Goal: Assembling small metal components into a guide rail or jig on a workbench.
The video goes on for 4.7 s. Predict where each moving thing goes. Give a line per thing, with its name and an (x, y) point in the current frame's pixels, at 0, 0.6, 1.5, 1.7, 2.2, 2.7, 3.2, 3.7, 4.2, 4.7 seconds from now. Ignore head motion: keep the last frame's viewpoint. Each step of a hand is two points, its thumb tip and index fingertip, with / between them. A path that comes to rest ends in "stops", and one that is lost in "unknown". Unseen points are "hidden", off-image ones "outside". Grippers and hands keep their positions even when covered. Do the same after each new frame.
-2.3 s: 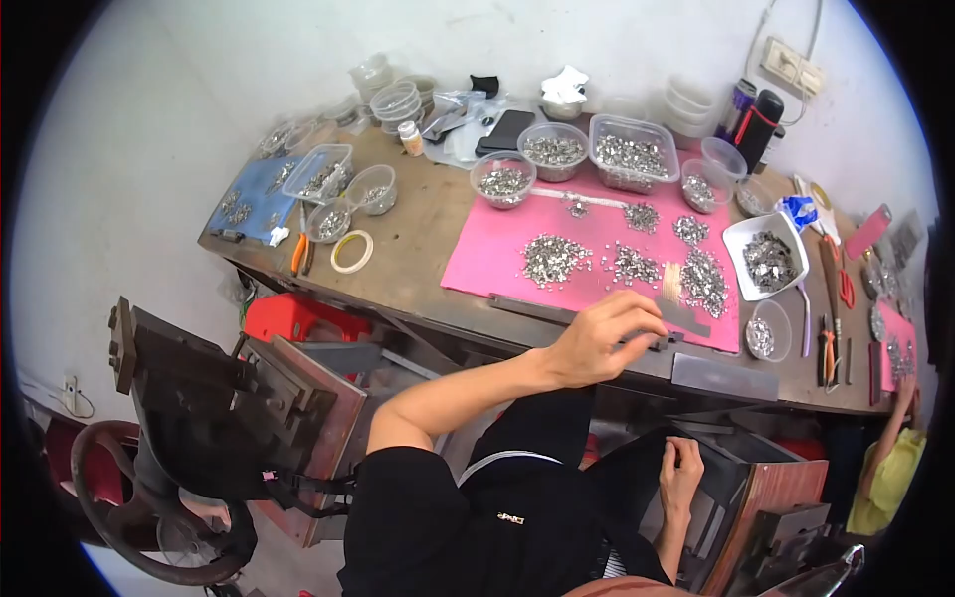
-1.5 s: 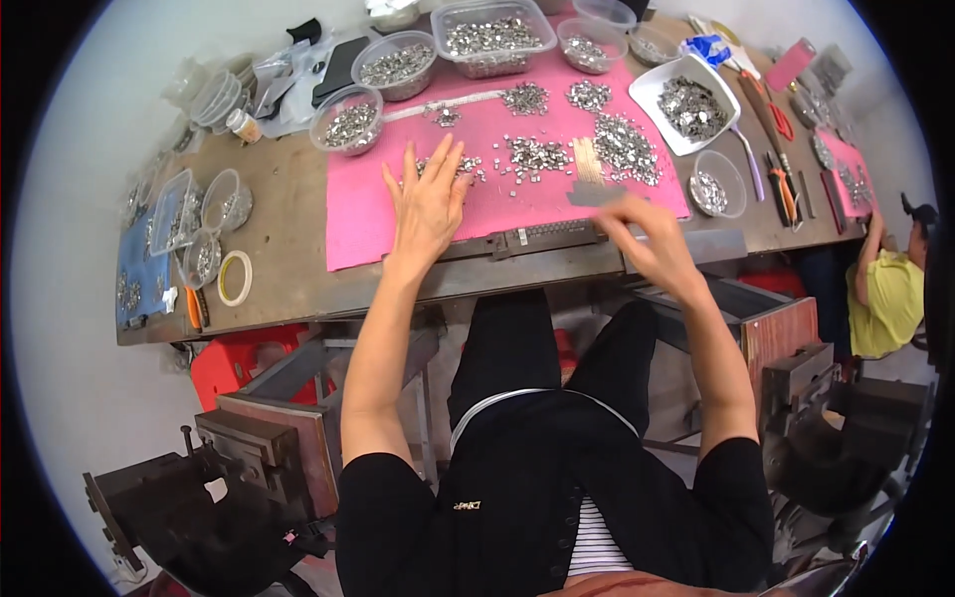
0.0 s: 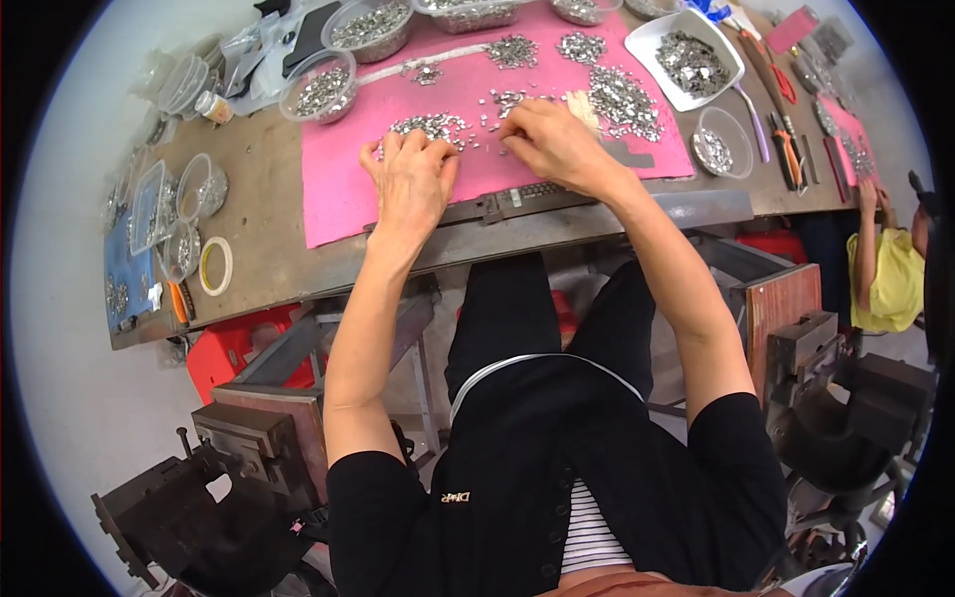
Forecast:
long hinged metal jig: (510, 201) (510, 201) (510, 201) (510, 201) (510, 201) (518, 200) (531, 197) (540, 196) (557, 195) (562, 192)
left hand: (450, 160)/(449, 153) (533, 193)/(532, 187) (468, 145)/(466, 141) (503, 166)/(502, 160) (536, 191)/(536, 182) (499, 191)/(497, 184) (509, 190)/(506, 181) (535, 192)/(526, 179) (526, 185)/(520, 178) (525, 184)/(519, 180)
right hand: (508, 142)/(507, 135) (548, 149)/(550, 142) (561, 150)/(562, 144) (565, 179)/(569, 169) (563, 188)/(561, 180) (479, 130)/(478, 125) (558, 162)/(559, 152) (581, 190)/(575, 177) (702, 142)/(701, 138) (653, 158)/(651, 147)

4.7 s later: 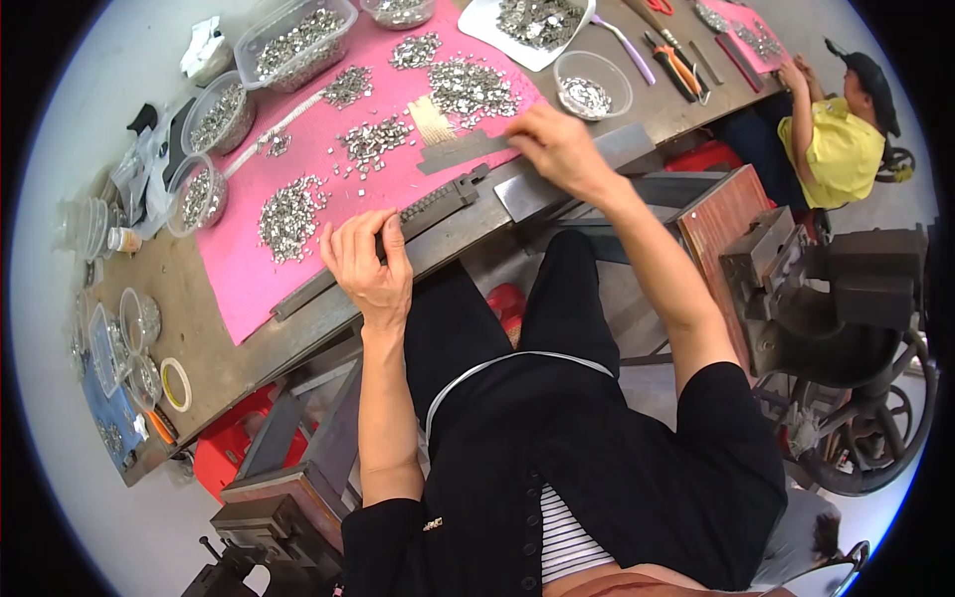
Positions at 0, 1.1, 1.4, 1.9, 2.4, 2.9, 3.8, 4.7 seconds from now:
long hinged metal jig: (421, 215) (419, 217) (419, 215) (413, 217) (417, 216) (428, 216) (389, 244) (376, 245)
left hand: (396, 215)/(389, 214) (393, 220)/(388, 218) (396, 218)/(390, 215) (400, 218)/(392, 213) (419, 213)/(393, 201) (445, 201)/(438, 190) (386, 273)/(361, 270) (394, 222)/(383, 186)
right hand: (520, 132)/(515, 122) (514, 142)/(513, 135) (498, 148)/(499, 142) (462, 188)/(462, 180) (461, 186)/(461, 177) (458, 177)/(456, 167) (480, 213)/(476, 183) (415, 192)/(397, 181)

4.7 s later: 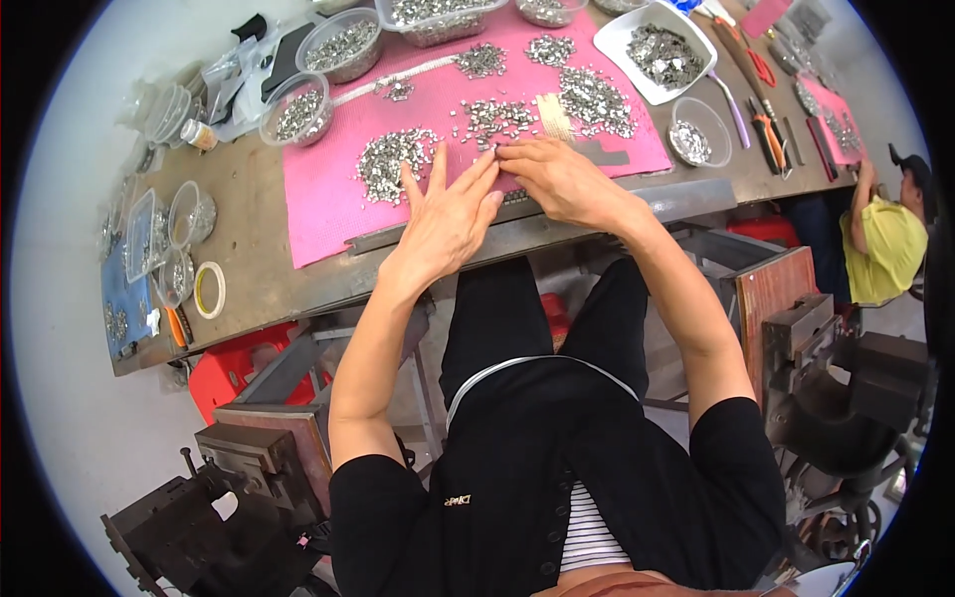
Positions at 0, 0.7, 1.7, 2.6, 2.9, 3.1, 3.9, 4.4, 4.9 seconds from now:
left hand: (494, 198)/(491, 162) (474, 165)/(468, 157) (473, 162)/(473, 154) (492, 204)/(489, 195) (502, 202)/(493, 190) (496, 192)/(487, 181) (476, 159)/(468, 156) (499, 182)/(494, 176) (508, 197)/(505, 189)
right hand: (521, 177)/(505, 162) (507, 159)/(509, 151) (508, 148)/(510, 140) (524, 175)/(520, 167) (520, 139)/(525, 133) (515, 138)/(521, 132) (516, 149)/(520, 143) (530, 178)/(531, 171) (532, 160)/(539, 156)

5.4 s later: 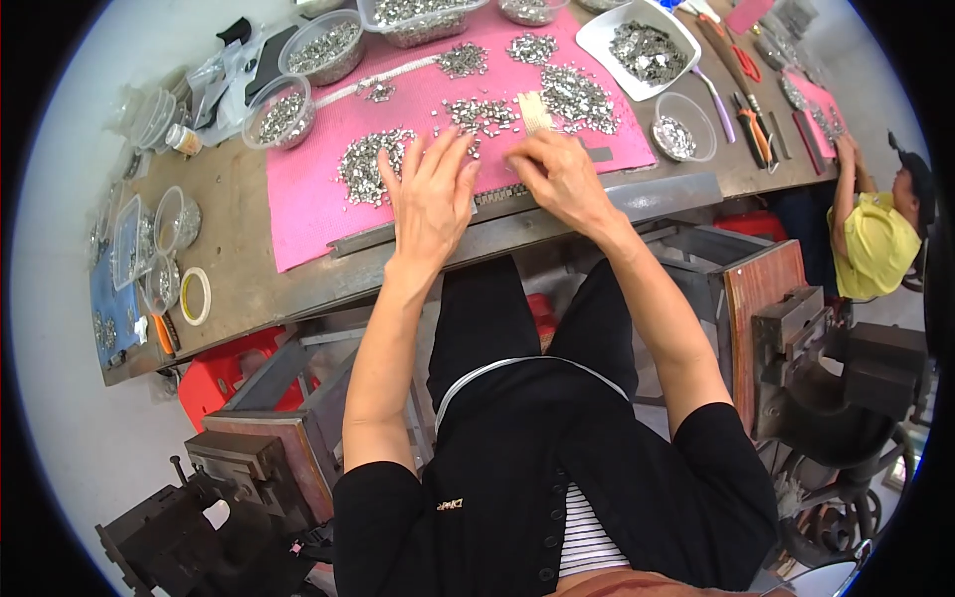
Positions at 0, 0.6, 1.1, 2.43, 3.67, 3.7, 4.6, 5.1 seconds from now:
left hand: (475, 168)/(467, 143) (451, 173)/(449, 165) (461, 170)/(456, 162) (503, 188)/(502, 180) (451, 188)/(453, 165) (447, 183)/(449, 164) (456, 167)/(444, 163) (457, 162)/(450, 157)
right hand: (513, 164)/(509, 153) (525, 152)/(516, 144) (515, 150)/(515, 143) (515, 130)/(522, 128) (518, 163)/(505, 152) (519, 159)/(506, 148) (504, 149)/(509, 144) (495, 146)/(504, 142)

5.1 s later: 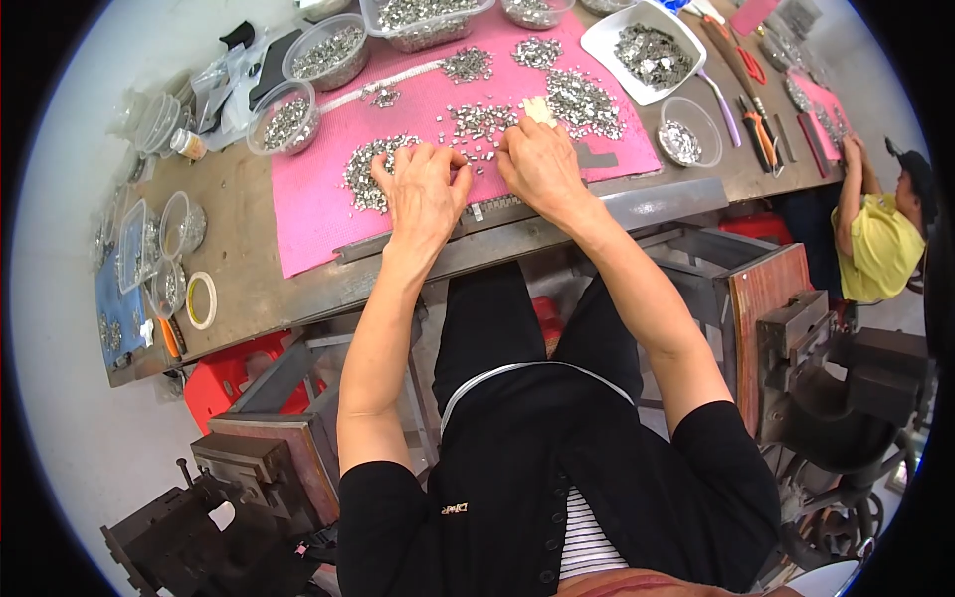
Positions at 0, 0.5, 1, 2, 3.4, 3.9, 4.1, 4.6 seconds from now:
long hinged metal jig: (486, 210) (486, 210) (486, 210) (498, 209) (520, 200) (525, 206) stops
left hand: (463, 167)/(456, 162) (515, 193)/(511, 184) (532, 197)/(529, 185) (407, 231)/(389, 208) (517, 213)/(513, 182) (520, 218)/(516, 184) stops
right hand: (501, 151)/(509, 147) (552, 185)/(556, 173) (556, 193)/(556, 180) (578, 178)/(579, 163) (551, 166)/(559, 162) (526, 137)/(529, 134) (518, 129)/(517, 124) (521, 117)/(507, 99)

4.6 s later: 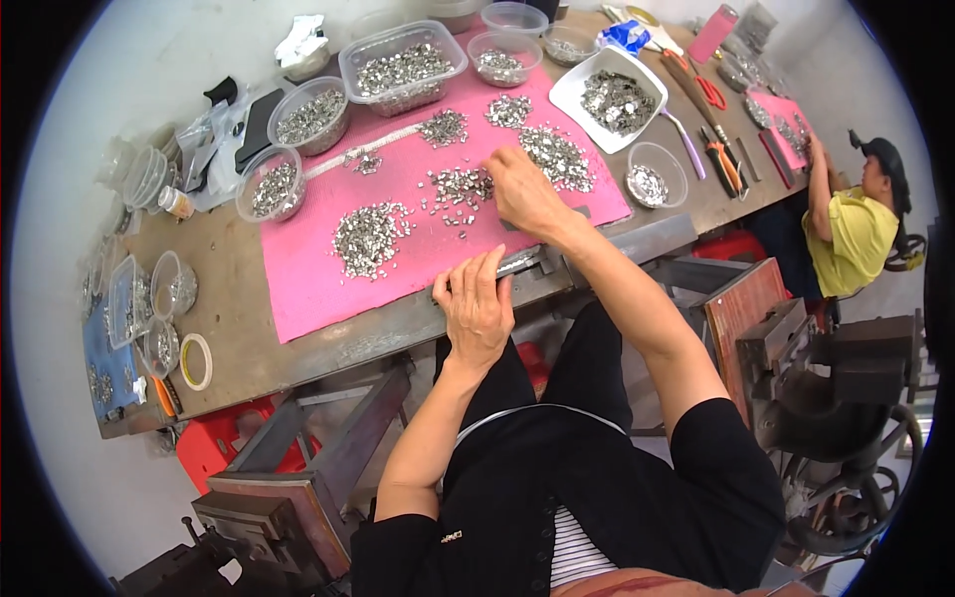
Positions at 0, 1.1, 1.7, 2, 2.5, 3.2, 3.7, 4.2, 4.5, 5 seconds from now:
long hinged metal jig: (510, 266) (503, 268) stops
left hand: (506, 278)/(497, 245) (503, 279)/(488, 240) (502, 277)/(489, 239) (502, 275)/(492, 238) (432, 146)/(423, 144) (462, 212)/(462, 204) (482, 229)/(483, 223) (479, 231)/(475, 225) (484, 255)/(481, 247) (498, 263)/(497, 255)
right hand: (496, 178)/(482, 162) (524, 255)/(525, 252) (519, 253)/(521, 249) (526, 266)/(525, 257) (503, 168)/(496, 160) (482, 173)/(485, 172) (509, 221)/(516, 213) (516, 260)/(519, 253) stops

